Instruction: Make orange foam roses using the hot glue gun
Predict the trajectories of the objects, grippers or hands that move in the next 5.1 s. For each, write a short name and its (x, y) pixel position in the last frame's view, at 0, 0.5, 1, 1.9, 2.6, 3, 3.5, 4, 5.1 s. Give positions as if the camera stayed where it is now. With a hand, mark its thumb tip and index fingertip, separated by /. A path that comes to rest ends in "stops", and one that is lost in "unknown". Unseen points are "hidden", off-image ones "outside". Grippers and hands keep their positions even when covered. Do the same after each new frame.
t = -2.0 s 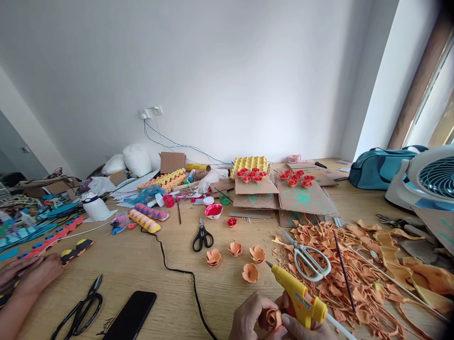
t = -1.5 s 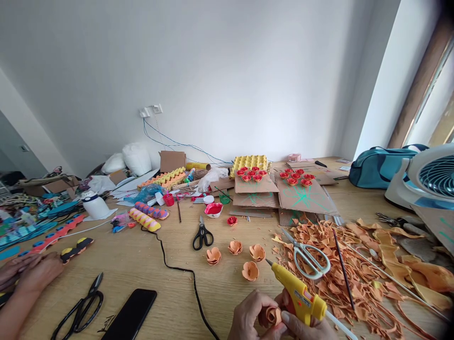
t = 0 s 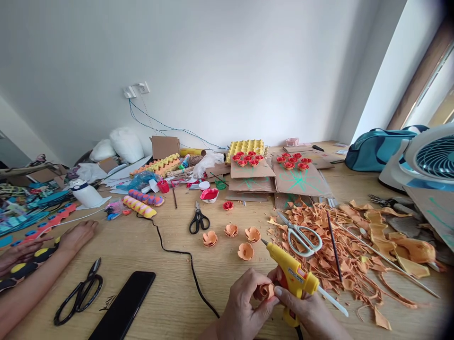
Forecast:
left hand: (274, 297)/(272, 293) (275, 294)/(272, 291) (276, 296)/(274, 284) (277, 295)/(276, 286) stops
right hand: (275, 286)/(273, 286) (275, 285)/(274, 286) (276, 287)/(282, 286) (273, 290)/(282, 287) (273, 290)/(282, 288) (274, 289)/(283, 287) (274, 287)/(280, 287) stops

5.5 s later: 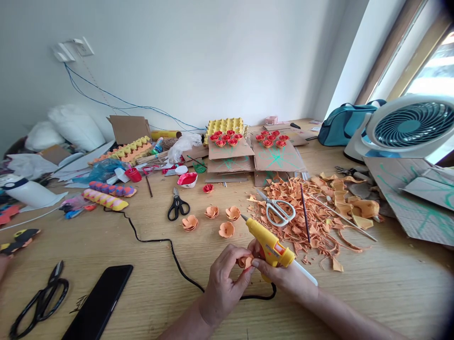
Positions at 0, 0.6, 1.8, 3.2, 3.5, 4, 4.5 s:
yellow hot glue gun: (270, 246) (270, 246) (269, 241) (269, 243) (273, 245) (272, 264) (271, 264)
rolled orange foam rose: (245, 262) (246, 260) (250, 257) (247, 254) (235, 244) (227, 234) (226, 236)
left hand: (249, 264)/(252, 259) (251, 265)/(251, 254) (250, 265)/(253, 249) (247, 260)/(251, 248) (240, 251)/(241, 239) (228, 241)/(231, 226) (228, 242)/(232, 227)
right hand: (250, 262)/(257, 261) (250, 260)/(256, 258) (255, 251)/(257, 259) (250, 254)/(256, 256) (256, 253)/(258, 258) (258, 274)/(256, 281) (257, 273)/(258, 282)

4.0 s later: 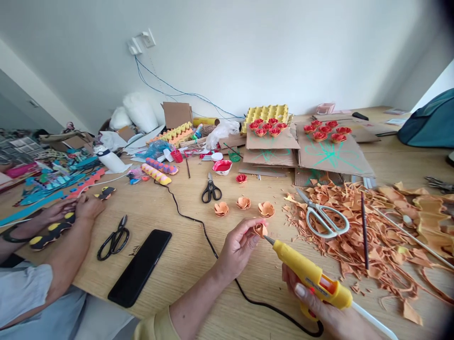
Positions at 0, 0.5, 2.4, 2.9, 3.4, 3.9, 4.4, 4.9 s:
yellow hot glue gun: (312, 278) (311, 278) hidden (314, 279) (314, 279) (313, 279) (316, 274) (320, 247)
rolled orange foam rose: (260, 230) (260, 231) (261, 235) (261, 235) (260, 234) (259, 233) (258, 231) (268, 246)
left hand: (262, 237)/(266, 222) (262, 238)/(268, 224) (262, 241)/(269, 229) (261, 241)/(268, 228) (260, 242)/(267, 228) (259, 240)/(263, 226) (257, 237)/(261, 227) (273, 252)/(268, 242)

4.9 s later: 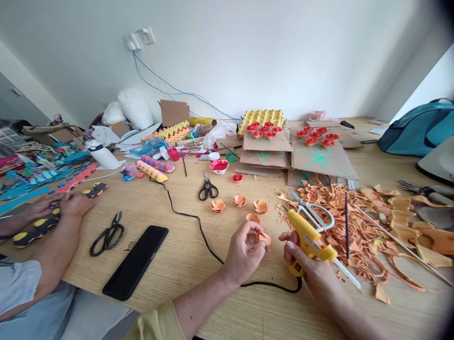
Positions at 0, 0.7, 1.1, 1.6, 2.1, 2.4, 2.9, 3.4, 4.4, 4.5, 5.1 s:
yellow hot glue gun: (309, 239) (298, 240) (300, 242) (297, 242) stops
rolled orange foam rose: (262, 239) (272, 245) (272, 246) (269, 244) (268, 243) (270, 246) (272, 246) (271, 248) (272, 253) stops
left hand: (267, 245)/(262, 236) (273, 250)/(277, 244) (274, 252)/(277, 245) (268, 248)/(273, 243) (266, 248)/(272, 242) (269, 251)/(275, 246) (271, 253)/(277, 245) (269, 254)/(276, 247) (270, 253)/(282, 249) stops
right hand: (289, 242)/(290, 246) (274, 249)/(282, 247) (274, 248)/(280, 246) (276, 248)/(281, 251) (281, 246)/(281, 244) (276, 250)/(279, 245) (277, 251)/(279, 246) (276, 252)/(279, 248) (279, 250)/(277, 250) stops

